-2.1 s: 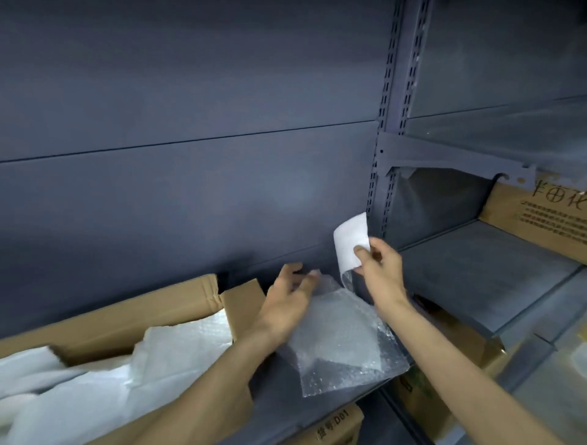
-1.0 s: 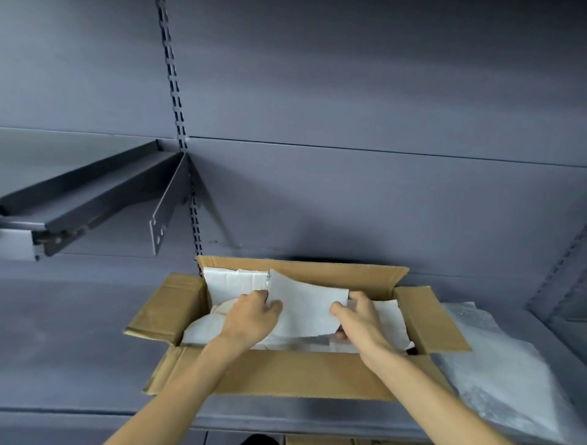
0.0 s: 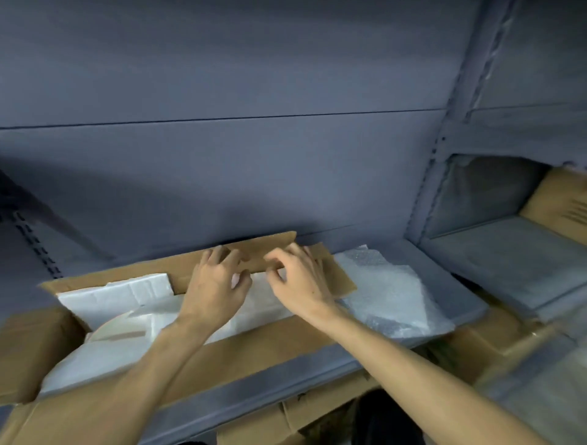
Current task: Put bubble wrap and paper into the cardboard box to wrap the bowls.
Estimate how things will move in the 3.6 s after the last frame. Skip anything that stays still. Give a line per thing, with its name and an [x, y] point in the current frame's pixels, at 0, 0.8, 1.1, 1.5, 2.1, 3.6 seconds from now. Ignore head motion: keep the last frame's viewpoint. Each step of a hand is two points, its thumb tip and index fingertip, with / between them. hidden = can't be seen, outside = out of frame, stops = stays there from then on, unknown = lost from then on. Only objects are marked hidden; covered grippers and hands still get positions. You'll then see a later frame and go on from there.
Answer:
clear bubble wrap sheet: [394, 298] [396, 302] [414, 259] [395, 280] [353, 209] [152, 323]
left hand: [241, 276]/[241, 268] [375, 269]/[381, 263] [357, 266]/[366, 260] [307, 251]/[316, 248] [133, 310]/[133, 290] [103, 335]/[114, 315]
right hand: [271, 266]/[265, 261] [431, 297]/[435, 303] [446, 269]/[440, 266] [427, 289]/[427, 285] [351, 233]/[348, 236] [170, 316]/[173, 277]

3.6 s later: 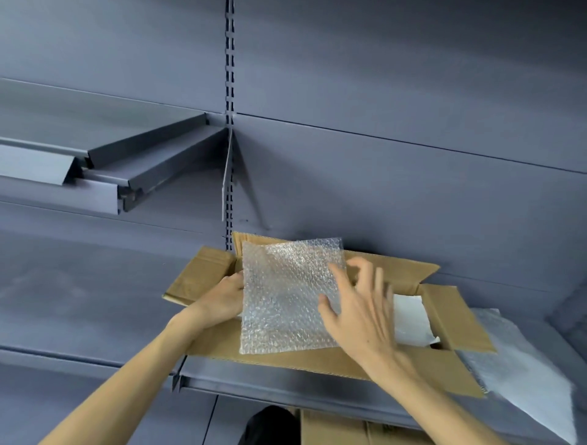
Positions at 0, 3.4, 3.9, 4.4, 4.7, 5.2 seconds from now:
clear bubble wrap sheet: [292, 295] [267, 306] [268, 298] [264, 295] stops
right hand: [323, 297]/[332, 266] [309, 323]/[293, 269] [364, 296]/[358, 268] [527, 329]/[517, 315] [523, 391]/[519, 361] [546, 351]/[544, 356]

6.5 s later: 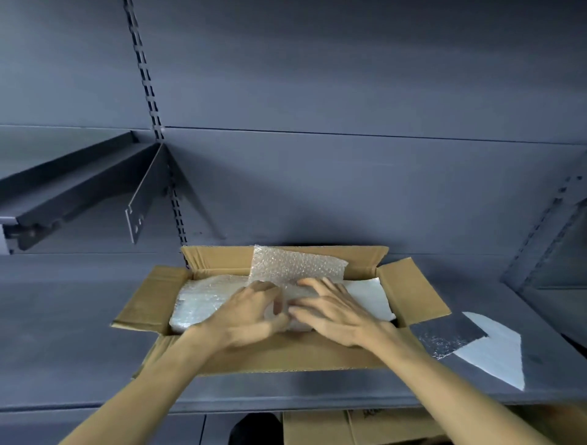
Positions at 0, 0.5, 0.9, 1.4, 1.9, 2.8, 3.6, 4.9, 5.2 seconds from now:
clear bubble wrap sheet: [295, 284] [291, 299] [288, 305] [290, 310] [290, 318] [259, 301] stops
foil-backed white sheet: [448, 334] [448, 334] [448, 334] [448, 334] [448, 334] [448, 334] [476, 320] [324, 294] [330, 299]
left hand: [289, 315]/[278, 315] [280, 332]/[290, 280] [275, 335]/[278, 284] [281, 334]/[278, 287] [302, 292]/[284, 293] [443, 304]/[447, 285] [464, 324]/[464, 319] [301, 291]/[281, 291] [325, 302]/[330, 277]
right hand: [293, 309]/[287, 305] [309, 328]/[293, 281] [315, 332]/[300, 286] [317, 337]/[301, 283] [319, 338]/[307, 286] [454, 285]/[445, 274] [514, 343]/[505, 308] [336, 310]/[333, 283] [344, 321]/[340, 294]

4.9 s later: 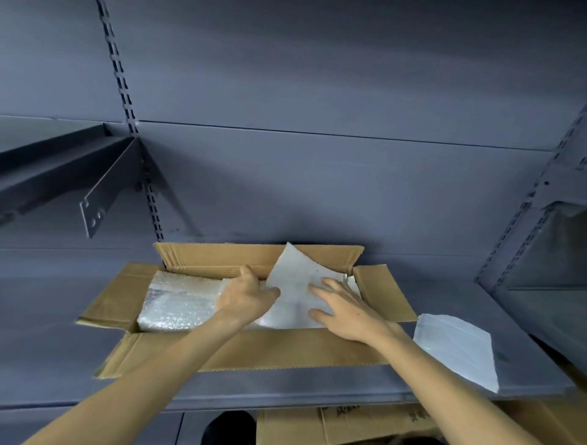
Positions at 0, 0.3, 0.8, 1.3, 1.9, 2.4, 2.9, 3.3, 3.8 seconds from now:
foil-backed white sheet: [298, 292] [304, 297] [306, 306] [296, 307] stops
white paper sheet: [459, 347] [459, 347] [459, 347] [459, 347] [469, 342] [477, 328] [343, 282] [315, 291] [320, 300]
left hand: [274, 289]/[255, 289] [298, 300]/[304, 275] [296, 327]/[298, 282] [326, 294]/[315, 274] [448, 346]/[456, 327] [459, 302]/[459, 299] [328, 261]/[329, 233] [304, 309]/[308, 284] [313, 319]/[315, 285]
right hand: [309, 308]/[308, 282] [317, 319]/[315, 293] [329, 328]/[307, 285] [332, 305]/[330, 264] [487, 417]/[460, 344] [491, 299]/[481, 290] [362, 263]/[367, 228] [342, 291]/[325, 246] [329, 319]/[315, 282]

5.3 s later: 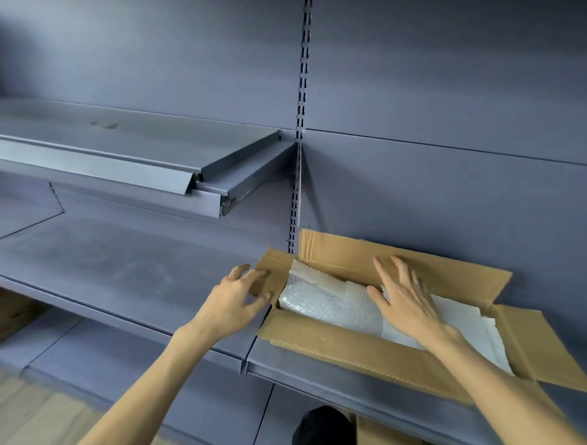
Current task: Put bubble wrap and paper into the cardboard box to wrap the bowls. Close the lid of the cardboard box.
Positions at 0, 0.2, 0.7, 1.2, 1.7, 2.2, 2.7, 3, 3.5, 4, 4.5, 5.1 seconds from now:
brown cardboard box: [390, 326] [391, 324] [398, 325] [390, 326] [361, 321] [357, 316] [355, 316] [370, 321] [370, 319] [375, 321] [374, 322] [375, 328]
left hand: [267, 294]/[266, 273] [270, 288]/[270, 272] [315, 299]/[311, 313] [330, 276]/[329, 245] [432, 300]/[435, 283] [446, 301]/[455, 269] [433, 293]/[439, 265] [381, 266]/[384, 243] [358, 248]/[362, 234] [362, 247]/[359, 240] [318, 272]/[340, 242] [349, 277]/[330, 280]
right hand: [371, 285]/[379, 256] [365, 282]/[374, 254] [369, 277]/[378, 259] [406, 289]/[398, 261] [542, 333]/[532, 305] [580, 333]/[559, 316] [473, 374]/[467, 336] [483, 426]/[459, 345] [486, 364]/[467, 355] [472, 323]/[479, 294] [467, 320]/[494, 271] [466, 312]/[482, 276]

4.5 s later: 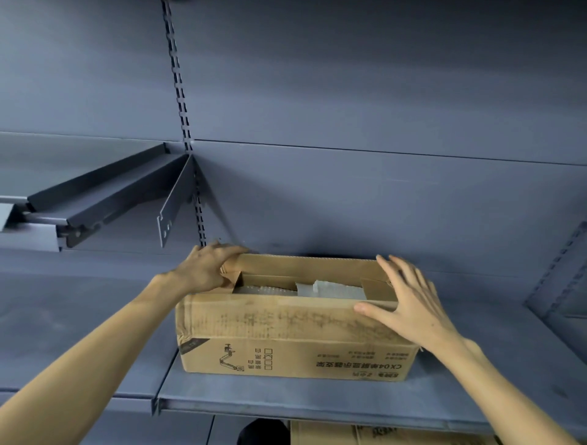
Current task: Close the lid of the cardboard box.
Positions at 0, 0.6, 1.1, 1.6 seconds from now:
left hand: [229, 284]/[248, 249] [251, 284]/[239, 290] [261, 297]/[251, 270] [262, 295]/[252, 272]
right hand: [357, 304]/[378, 254] [359, 296]/[372, 260] [350, 307]/[358, 278] [351, 308]/[359, 279]

